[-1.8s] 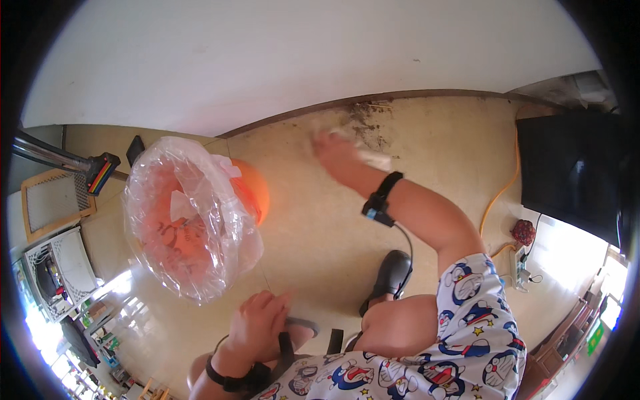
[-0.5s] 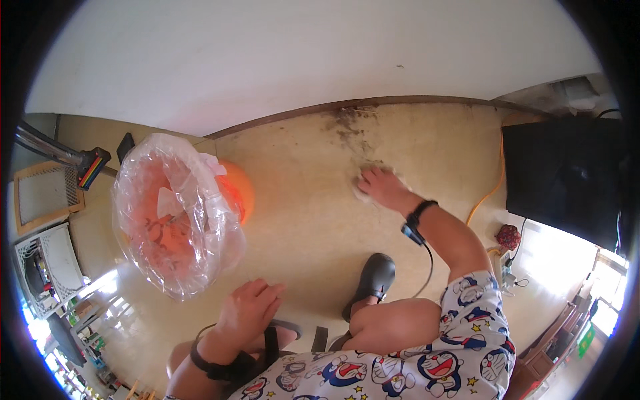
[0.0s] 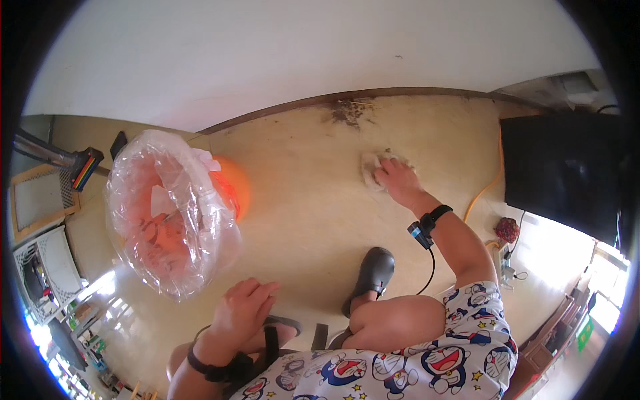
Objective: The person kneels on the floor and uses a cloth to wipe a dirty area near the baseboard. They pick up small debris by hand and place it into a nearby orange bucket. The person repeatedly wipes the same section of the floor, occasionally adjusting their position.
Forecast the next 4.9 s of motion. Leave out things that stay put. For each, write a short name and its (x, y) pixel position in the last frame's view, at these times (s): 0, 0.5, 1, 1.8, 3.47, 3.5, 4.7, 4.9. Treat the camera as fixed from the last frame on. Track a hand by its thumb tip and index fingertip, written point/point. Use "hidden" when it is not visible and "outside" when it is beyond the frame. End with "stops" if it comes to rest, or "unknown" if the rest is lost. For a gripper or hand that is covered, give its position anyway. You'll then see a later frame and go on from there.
dirty off-white cloth: (375, 168) (393, 121) (406, 125) (363, 113) (343, 113) (321, 119) (163, 193) (178, 149)
left hand: (271, 301)/(276, 287) (266, 304)/(270, 290) (263, 304)/(267, 290) (259, 303)/(263, 289) (274, 306)/(276, 294) (276, 303)/(278, 291) (283, 293)/(281, 283) (285, 293)/(282, 281)
right hand: (389, 182)/(377, 172) (398, 116)/(400, 107) (422, 118)/(413, 113) (365, 104)/(361, 105) (337, 116)/(339, 89) (314, 123)/(312, 92) (174, 185)/(164, 182) (184, 134)/(169, 131)

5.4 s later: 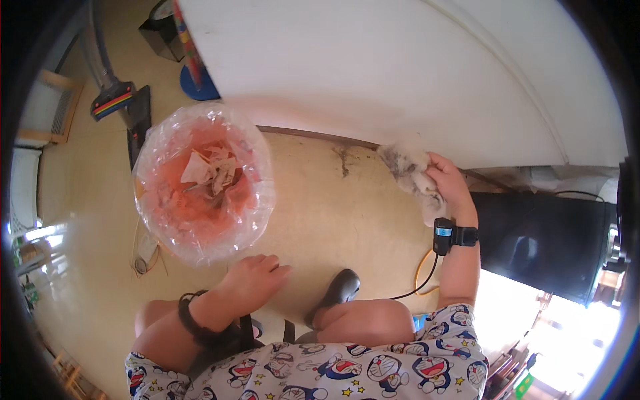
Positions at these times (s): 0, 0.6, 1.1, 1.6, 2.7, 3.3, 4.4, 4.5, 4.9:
dirty off-white cloth: (413, 175) (380, 163) (353, 161) (344, 154) (334, 159) (351, 172) (243, 170) (190, 192) (219, 167)
left hand: (278, 283)/(284, 273) (272, 284)/(280, 274) (272, 277)/(279, 270) (272, 282)/(280, 271) (268, 279)/(274, 267) (265, 275)/(271, 265) (277, 288)/(282, 279) (277, 289)/(280, 281) (275, 294)/(276, 285)
right hand: (424, 169)/(415, 159) (372, 168)/(386, 159) (353, 166)/(357, 156) (338, 162)/(340, 152) (330, 169)/(327, 154) (331, 177)/(338, 171) (237, 159)/(237, 142) (181, 173)/(173, 149) (227, 189)/(218, 177)

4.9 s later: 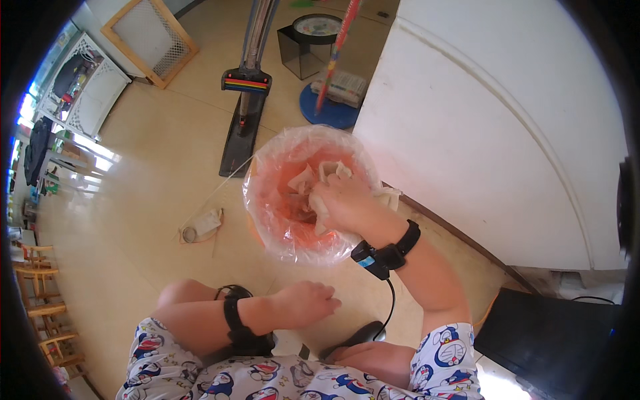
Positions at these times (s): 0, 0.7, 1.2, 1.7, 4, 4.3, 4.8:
dirty off-white cloth: (328, 188) (316, 172) (455, 228) (462, 268) (397, 250) (427, 231) (414, 206)
left hand: (325, 313)/(328, 306) (319, 314)/(331, 308) (323, 309)/(332, 304) (326, 303)/(335, 297) (327, 302)/(338, 296) (324, 304)/(335, 298) (327, 312)/(337, 306)
right hand: (326, 209)/(323, 196) (326, 183)/(317, 169) (472, 231)/(466, 213) (473, 269)/(474, 261) (384, 257)/(382, 252) (412, 243)/(413, 241) (425, 227)/(419, 218)

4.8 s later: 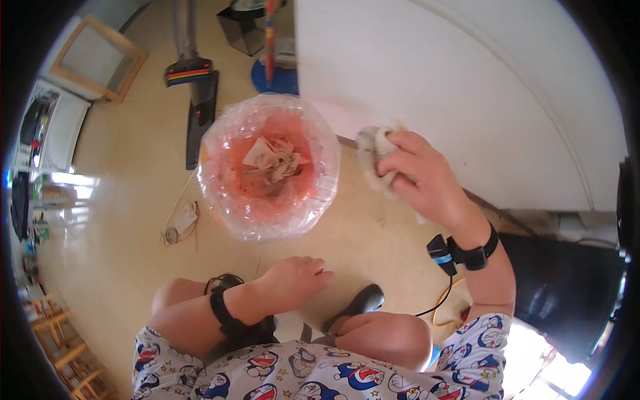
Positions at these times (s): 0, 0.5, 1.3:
dirty off-white cloth: (377, 157) (286, 150) (354, 134)
right hand: (395, 178)/(385, 170) (309, 162)/(287, 148) (386, 134)/(360, 120)

